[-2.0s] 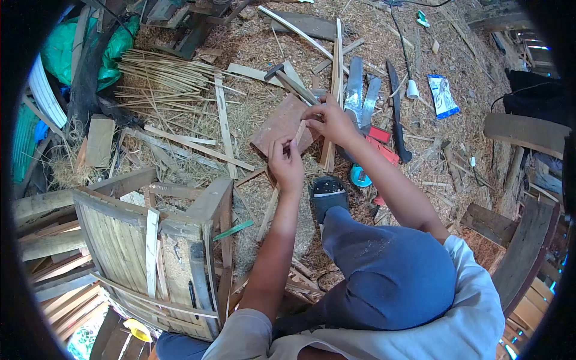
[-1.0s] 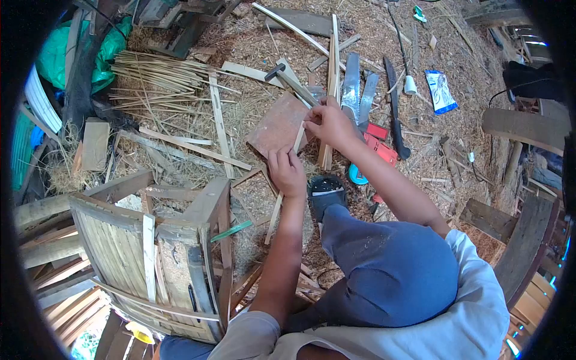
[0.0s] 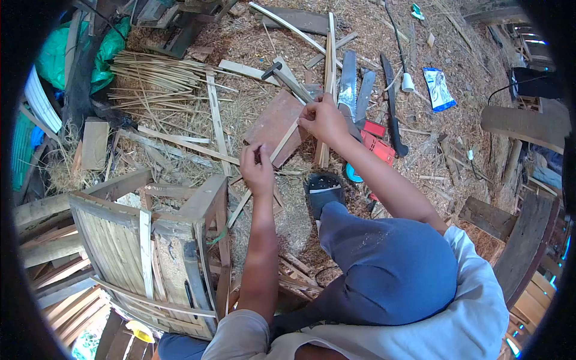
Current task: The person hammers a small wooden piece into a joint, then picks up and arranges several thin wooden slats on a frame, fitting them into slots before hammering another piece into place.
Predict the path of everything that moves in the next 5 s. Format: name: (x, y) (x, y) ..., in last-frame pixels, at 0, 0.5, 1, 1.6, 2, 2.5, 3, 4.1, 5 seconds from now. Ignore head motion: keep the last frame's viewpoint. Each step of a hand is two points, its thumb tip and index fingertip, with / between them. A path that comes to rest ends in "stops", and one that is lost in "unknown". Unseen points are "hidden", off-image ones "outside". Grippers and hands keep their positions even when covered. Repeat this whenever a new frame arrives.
hammer with wooden handle: (292, 86) (292, 85) (291, 85) (292, 86) (292, 86) (291, 86) (292, 86) (311, 89) (327, 134)
left hand: (262, 148)/(260, 144) (285, 129)/(283, 127) (291, 122)/(288, 119) (294, 122)/(293, 119) (294, 121)/(293, 118) (293, 121)/(293, 118) (294, 122)/(294, 118) (297, 123)/(284, 115) (298, 124)/(288, 119)
right hand: (301, 121)/(307, 117) (301, 122)/(305, 115) (304, 123)/(303, 115) (303, 121)/(303, 113) (303, 121)/(304, 112) (303, 121)/(303, 113) (303, 121)/(304, 112) (326, 114)/(325, 114) (348, 154)/(351, 159)

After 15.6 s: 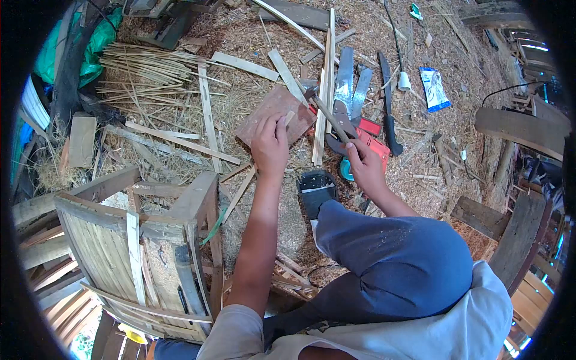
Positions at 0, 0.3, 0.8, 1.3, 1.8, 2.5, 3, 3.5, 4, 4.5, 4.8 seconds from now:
hammer with wooden handle: (330, 118) (331, 116) (331, 115) (332, 113) (326, 119) (321, 126) (318, 123) (318, 123) (324, 123) (320, 117) (320, 123)
thin pale wooden slat: (255, 167) (261, 170) (261, 182) (256, 169) (253, 162) (267, 174) stops
left hand: (280, 119)/(281, 115) (292, 134)/(287, 126) (302, 170)/(290, 153) (301, 137)/(297, 123) (290, 122)/(286, 115) (292, 126)/(286, 123) stops

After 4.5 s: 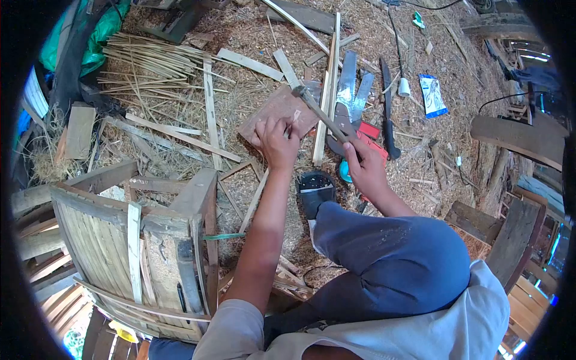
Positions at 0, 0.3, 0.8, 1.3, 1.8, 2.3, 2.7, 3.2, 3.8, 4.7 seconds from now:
left hand: (296, 126)/(291, 123) (294, 125)/(289, 120) (295, 126)/(291, 122) (294, 125)/(289, 123) (296, 126)/(291, 123) (295, 127)/(289, 123) (292, 124)/(288, 114) (292, 127)/(287, 118) (290, 128)/(285, 121) (288, 136)/(284, 129)

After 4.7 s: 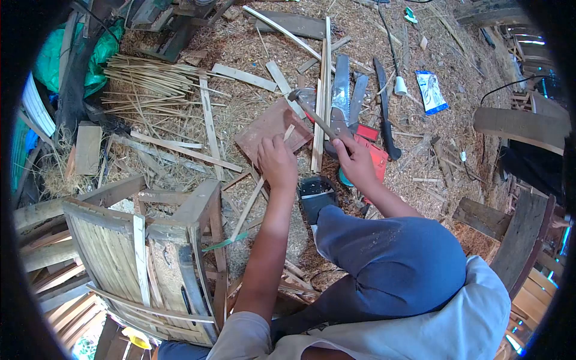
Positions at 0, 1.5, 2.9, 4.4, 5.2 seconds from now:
left hand: (285, 145)/(280, 138) (286, 153)/(278, 148) (284, 140)/(278, 139) (276, 129)/(278, 136) (270, 127)/(270, 131)
right hand: (335, 142)/(335, 143) (337, 144)/(336, 146) (342, 145)/(344, 155) (337, 154)/(339, 163) (338, 151)/(339, 159)

